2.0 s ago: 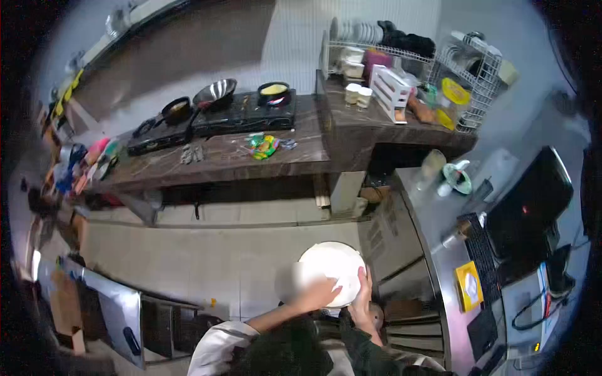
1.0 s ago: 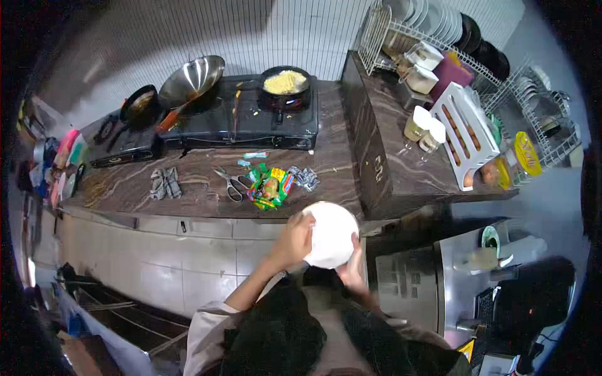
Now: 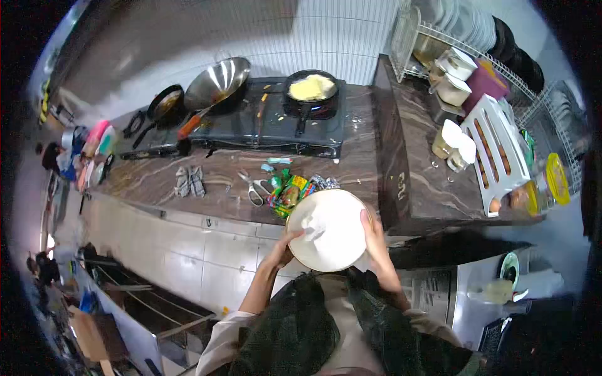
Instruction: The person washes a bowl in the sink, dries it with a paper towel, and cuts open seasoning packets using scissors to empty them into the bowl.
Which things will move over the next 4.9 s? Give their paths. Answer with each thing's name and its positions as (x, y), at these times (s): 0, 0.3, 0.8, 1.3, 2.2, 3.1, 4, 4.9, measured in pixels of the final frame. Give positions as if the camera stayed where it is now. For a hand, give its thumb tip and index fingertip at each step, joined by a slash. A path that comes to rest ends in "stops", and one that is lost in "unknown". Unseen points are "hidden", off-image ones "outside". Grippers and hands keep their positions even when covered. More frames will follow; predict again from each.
white bowl with gold rim: (328, 230) (310, 234) (270, 229) (265, 225) (282, 219) (305, 215) (340, 222) (361, 206)
white paper towel: (324, 228) (295, 221) (279, 256) (272, 231) (295, 204) (297, 226) (315, 188) (357, 239)
left hand: (299, 229)/(306, 225) (281, 233)/(282, 220) (243, 228)/(241, 215) (232, 224)/(242, 216) (248, 213)/(257, 204) (269, 201)/(272, 190) (304, 195)/(307, 182) (342, 252)/(353, 242)
right hand: (363, 215)/(362, 204) (309, 233)/(298, 222) (283, 257)/(279, 250) (282, 244)/(276, 233) (300, 219)/(297, 213) (339, 214)/(338, 203) (344, 229)/(336, 223) (365, 238)/(356, 219)

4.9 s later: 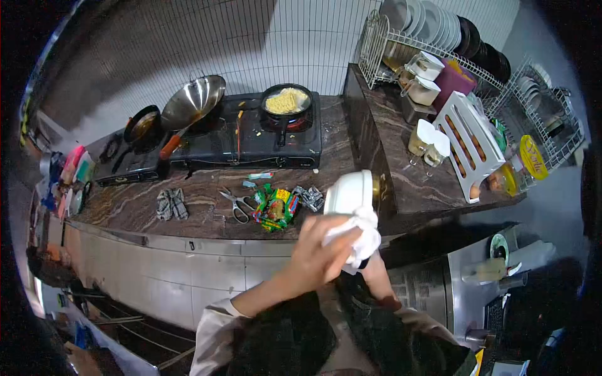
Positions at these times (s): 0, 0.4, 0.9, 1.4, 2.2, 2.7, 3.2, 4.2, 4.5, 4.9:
white bowl with gold rim: (353, 207) (327, 244) (350, 225) (326, 218) (301, 216) (301, 210) (296, 205) (340, 203) stops
white paper towel: (358, 235) (335, 188) (327, 193) (358, 190) (349, 203) (327, 161) (337, 196) (346, 234) (351, 237) (348, 244)
left hand: (345, 250)/(355, 238) (337, 191)/(340, 187) (321, 211)/(325, 202) (298, 204)/(299, 190) (282, 207)/(291, 209) (285, 207)/(297, 203) (287, 212)/(292, 209) (321, 214)/(313, 212) (323, 211)/(316, 209) (330, 219)/(318, 217)
right hand: (361, 236)/(349, 219) (332, 239)/(329, 229) (350, 221)/(347, 212) (360, 209)/(372, 193) (342, 223)/(340, 210) (337, 187)/(336, 175) (322, 217)/(315, 214) (348, 231)/(340, 234) (358, 234)/(353, 239) (355, 239)/(355, 240)

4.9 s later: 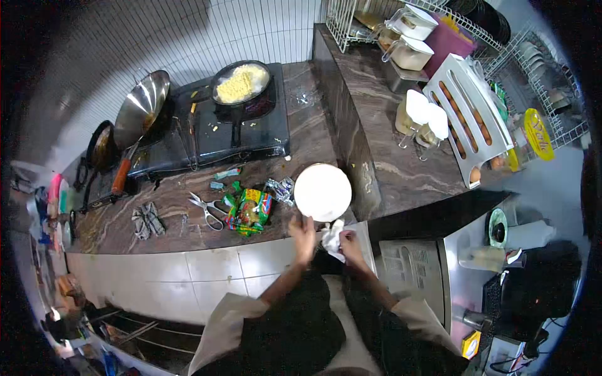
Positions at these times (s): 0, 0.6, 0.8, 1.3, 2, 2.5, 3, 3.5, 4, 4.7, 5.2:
white bowl with gold rim: (323, 193) (325, 192) (324, 203) (332, 200) (343, 260) (421, 267) (371, 300) (387, 255) (353, 286) (384, 198) (327, 200)
white paper towel: (333, 238) (291, 199) (288, 187) (273, 213) (309, 207) (339, 329) (326, 277) outside (347, 244) (325, 257) (295, 245)
left hand: (308, 217)/(296, 214) (286, 190)/(292, 183) (290, 181)/(298, 178) (284, 203)/(288, 191) (310, 200)/(339, 181) (345, 306)/(363, 285) (340, 281)/(365, 251) outside (351, 258)/(365, 236) (337, 271)/(320, 250) (323, 257)/(324, 240)
right hand: (341, 232)/(341, 232) (338, 206)/(341, 199) (340, 225)/(339, 217) (342, 227)/(334, 222) (348, 272)/(340, 252) (369, 269)/(362, 244) (372, 279)/(364, 255) (358, 279)/(352, 256) (358, 255)/(350, 234) (353, 247)/(351, 225) (331, 230)/(330, 217)

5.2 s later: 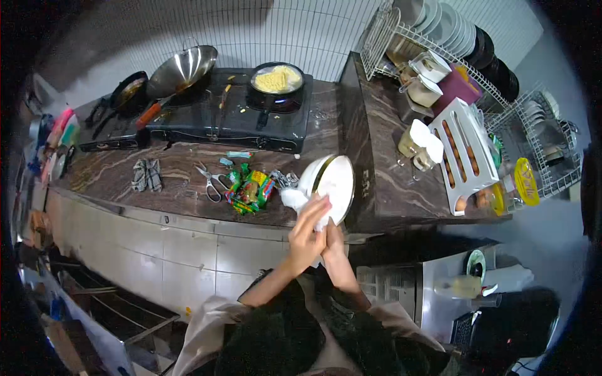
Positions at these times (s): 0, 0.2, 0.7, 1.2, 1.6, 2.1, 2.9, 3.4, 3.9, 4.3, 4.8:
white bowl with gold rim: (328, 191) (328, 191) (319, 189) (317, 184) stops
white paper towel: (301, 202) (322, 228) (287, 220) (322, 231) (303, 218) (278, 199) (265, 193) (268, 205) stops
silver seasoning packet: (284, 180) (284, 180) (284, 180) (284, 180) (284, 180) (283, 180) (274, 177) (213, 165) (245, 177) (245, 173) (267, 170)
clear seasoning oil sachet: hidden hidden hidden hidden hidden hidden hidden (268, 174) (251, 167) (265, 168) (220, 173)
left hand: (320, 225)/(327, 204) (314, 241)/(321, 226) (285, 226)/(282, 219) (314, 227)/(311, 226) (264, 209)/(262, 197) (276, 180)/(279, 172) (274, 162)/(280, 157) (203, 160)/(205, 162) (244, 170)/(241, 174) (237, 168)/(237, 172) (223, 164)/(222, 164)
right hand: (325, 218)/(326, 209) (330, 216)/(327, 209) (324, 208)/(335, 202) (320, 234)/(321, 223) (302, 235)/(302, 216) (279, 209)/(283, 199) (262, 203)/(265, 193) (271, 176)/(274, 171) (253, 169)/(257, 165) (266, 167)/(270, 161) (274, 166)/(275, 164)

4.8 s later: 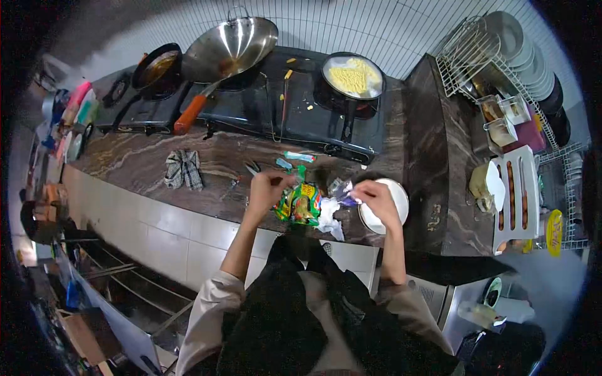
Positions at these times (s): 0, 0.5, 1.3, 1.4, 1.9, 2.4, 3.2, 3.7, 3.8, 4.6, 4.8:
silver seasoning packet: (343, 193) (309, 214) (332, 188) (335, 189) (326, 190) (287, 208) (268, 224) (227, 240) (229, 239) (242, 229) (244, 228)
clear seasoning oil sachet: (288, 191) (281, 192) (270, 194) (275, 193) (282, 185) hidden hidden hidden hidden hidden hidden
metal tongs: (278, 113) (278, 113) (278, 113) (278, 113) (278, 113) (278, 113) (278, 113) (283, 103) (312, 97) (368, 69) (362, 71)
left hand: (293, 181)/(289, 178) (305, 204)/(306, 198) (257, 196)/(257, 196) (260, 194)/(260, 195) (269, 193)/(270, 193) (289, 204)/(290, 197) (258, 227)/(255, 223) (218, 243)/(216, 241) (221, 241)/(219, 239) (233, 229)/(231, 228) (235, 228)/(234, 227)
right hand: (355, 193)/(355, 190) (318, 203)/(321, 190) (337, 190)/(340, 186) (340, 187)/(342, 183) (340, 190)/(336, 190) (302, 214)/(302, 210) (266, 131)/(282, 117) (298, 119)/(310, 106) (328, 113)/(340, 103) (387, 72)/(387, 65) (381, 73)/(380, 69)

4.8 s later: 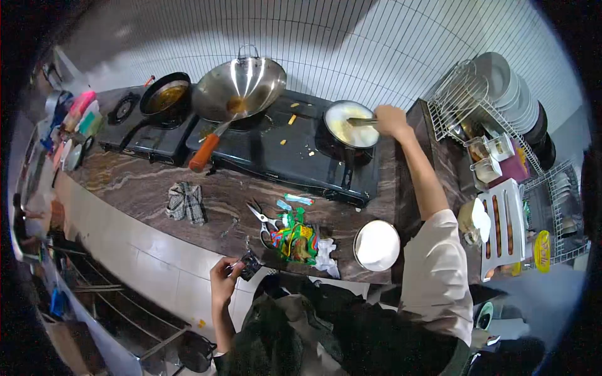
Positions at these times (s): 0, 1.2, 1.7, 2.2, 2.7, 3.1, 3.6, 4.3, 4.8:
silver seasoning packet: (249, 265) (232, 271) (235, 271) (252, 245) (235, 247) (224, 251) (212, 245) (268, 232) (283, 240)
metal tongs: (362, 121) (306, 136) (281, 143) (285, 153) stops
kitchen scissors: (264, 223) (264, 223) (264, 223) (264, 223) (264, 223) (259, 219) (242, 216) (296, 262) (305, 265)
left hand: (241, 265)/(239, 263) (225, 272)/(223, 269) (226, 272)/(225, 269) (239, 248)/(236, 242) (231, 251)/(230, 247) (218, 254)/(221, 252) (211, 245)/(213, 241) (270, 236)/(270, 228) (286, 245)/(287, 236)
right hand: (379, 124)/(378, 119) (318, 144)/(326, 131) (289, 160)/(301, 151) (249, 250)/(246, 242) (249, 235)/(251, 229) (263, 233)/(271, 223) (241, 217)/(239, 217) (295, 276)/(302, 260) (304, 268)/(307, 271)

